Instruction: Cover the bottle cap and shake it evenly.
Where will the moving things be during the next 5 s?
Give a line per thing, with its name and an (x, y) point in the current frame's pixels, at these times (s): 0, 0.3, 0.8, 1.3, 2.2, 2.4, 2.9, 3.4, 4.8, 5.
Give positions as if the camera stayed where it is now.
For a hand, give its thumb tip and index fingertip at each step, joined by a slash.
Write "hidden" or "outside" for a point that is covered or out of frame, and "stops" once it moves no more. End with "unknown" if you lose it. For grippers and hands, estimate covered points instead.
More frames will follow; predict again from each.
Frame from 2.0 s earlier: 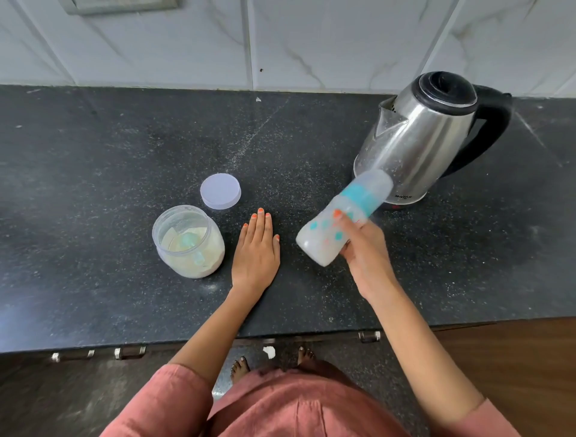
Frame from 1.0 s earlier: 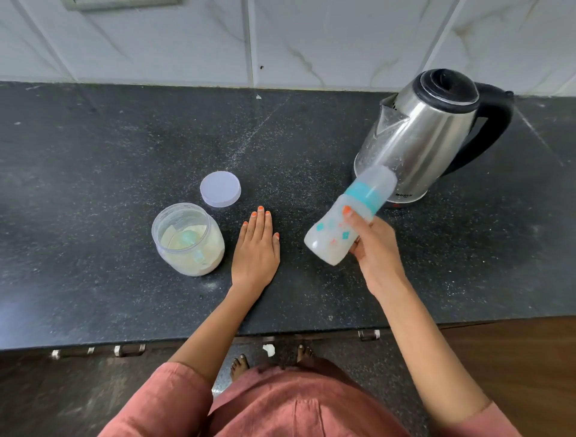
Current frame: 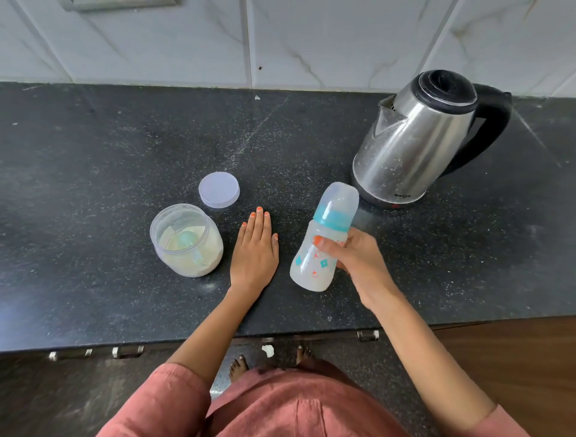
baby bottle with teal collar and clear cap: (325, 237) (337, 222) (330, 232) (360, 212) (343, 224) (353, 211) (348, 213) (321, 242) (335, 227) (349, 217)
right hand: (313, 239)/(315, 229) (322, 220)/(326, 209) (317, 234)/(318, 222) (350, 207)/(352, 199) (329, 222)/(332, 210) (344, 204)/(347, 196) (336, 208)/(340, 200) (309, 243)/(311, 233) (325, 223)/(325, 215) (343, 211)/(343, 202)

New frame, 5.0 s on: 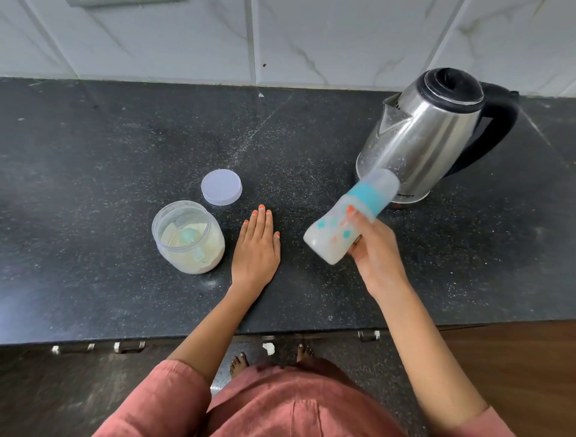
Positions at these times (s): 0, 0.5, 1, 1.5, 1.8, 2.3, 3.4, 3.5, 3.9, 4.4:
baby bottle with teal collar and clear cap: (351, 216) (360, 212) (323, 239) (328, 233) (321, 244) (325, 237) (328, 240) (346, 225) (349, 221) (367, 212)
right hand: (345, 210)/(345, 201) (347, 206)/(352, 198) (308, 243)/(310, 229) (313, 234)/(319, 224) (309, 247)/(311, 235) (314, 238)/(316, 228) (317, 243)/(319, 232) (338, 219)/(339, 211) (343, 215)/(345, 207) (359, 205)/(361, 199)

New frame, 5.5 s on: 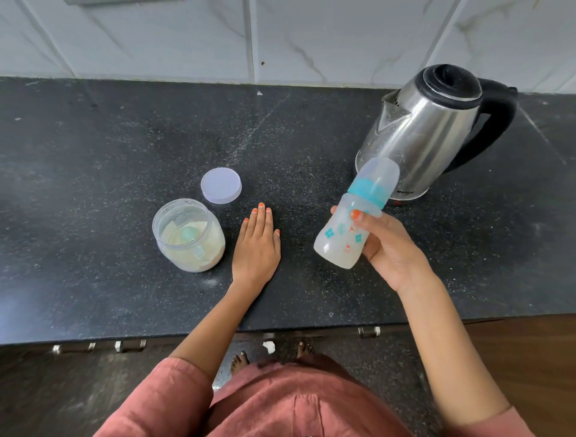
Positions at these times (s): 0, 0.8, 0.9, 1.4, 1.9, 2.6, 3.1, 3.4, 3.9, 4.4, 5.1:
baby bottle with teal collar and clear cap: (356, 213) (352, 219) (380, 202) (331, 230) (341, 226) (331, 236) (368, 200) (342, 227) (369, 199) (330, 234) (344, 217)
right hand: (361, 214)/(343, 198) (339, 221)/(345, 207) (365, 199)/(373, 189) (317, 238)/(322, 221) (326, 233)/(333, 214) (318, 244)/(323, 227) (351, 202)/(361, 189) (325, 237)/(335, 217) (345, 204)/(360, 190) (316, 245)/(321, 224) (327, 224)/(336, 205)

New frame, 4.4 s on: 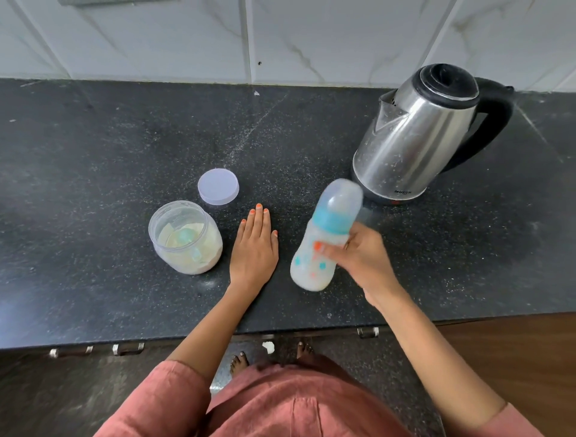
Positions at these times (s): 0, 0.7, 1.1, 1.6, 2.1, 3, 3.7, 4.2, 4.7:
baby bottle with teal collar and clear cap: (327, 235) (341, 218) (333, 226) (321, 245) (344, 211) (330, 223) (347, 210) (318, 242) (327, 231)
right hand: (313, 247)/(318, 225) (324, 226)/(333, 206) (318, 235)/(326, 216) (309, 258)/(313, 235) (332, 213)/(338, 200) (316, 232)/(324, 212) (333, 212)/(339, 199) (306, 251)/(308, 232) (317, 233)/(321, 218)

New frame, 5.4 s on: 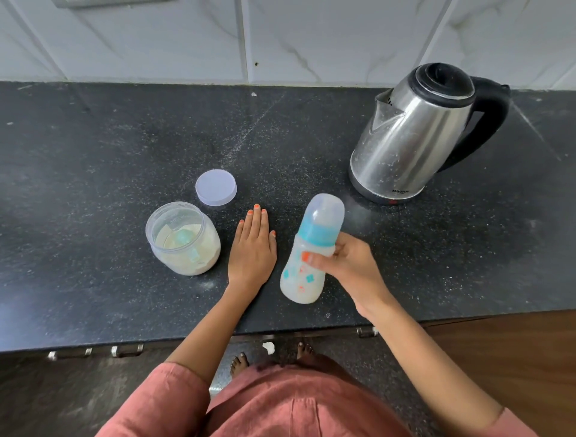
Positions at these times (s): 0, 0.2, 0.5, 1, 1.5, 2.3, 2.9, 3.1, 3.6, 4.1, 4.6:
baby bottle with teal collar and clear cap: (312, 248) (357, 207) (339, 226) (363, 207) (323, 241) (341, 224) (361, 198) (323, 239) (340, 225) (362, 202) (324, 234)
right hand: (301, 257)/(304, 238) (342, 208)/(350, 194) (327, 233)/(333, 214) (360, 212)/(352, 191) (315, 257)/(315, 229) (360, 197)/(339, 197) (357, 188)/(356, 185) (308, 242)/(316, 225) (328, 225)/(334, 209) (351, 198)/(356, 189) (312, 239)/(317, 221)

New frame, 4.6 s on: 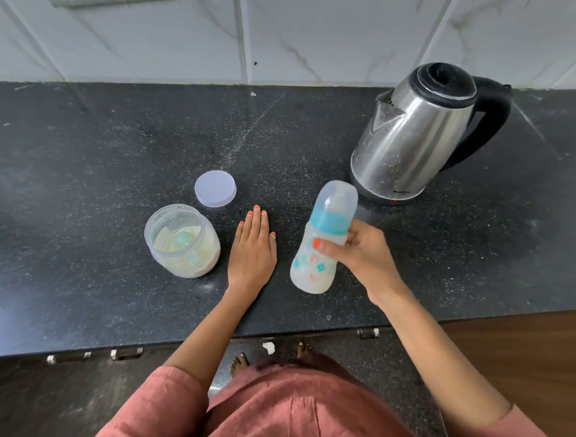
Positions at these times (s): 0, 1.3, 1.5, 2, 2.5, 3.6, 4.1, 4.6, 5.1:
baby bottle with teal collar and clear cap: (324, 237) (369, 195) (330, 232) (368, 203) (361, 203) (359, 201) (326, 230) (324, 218) (319, 157)
right hand: (312, 242)/(317, 223) (355, 193)/(364, 180) (315, 242)/(325, 219) (361, 198)/(366, 186) (345, 201)/(357, 188) (336, 212)/(354, 189) (311, 241)/(320, 217) (314, 223)/(319, 205) (309, 164)/(318, 147)

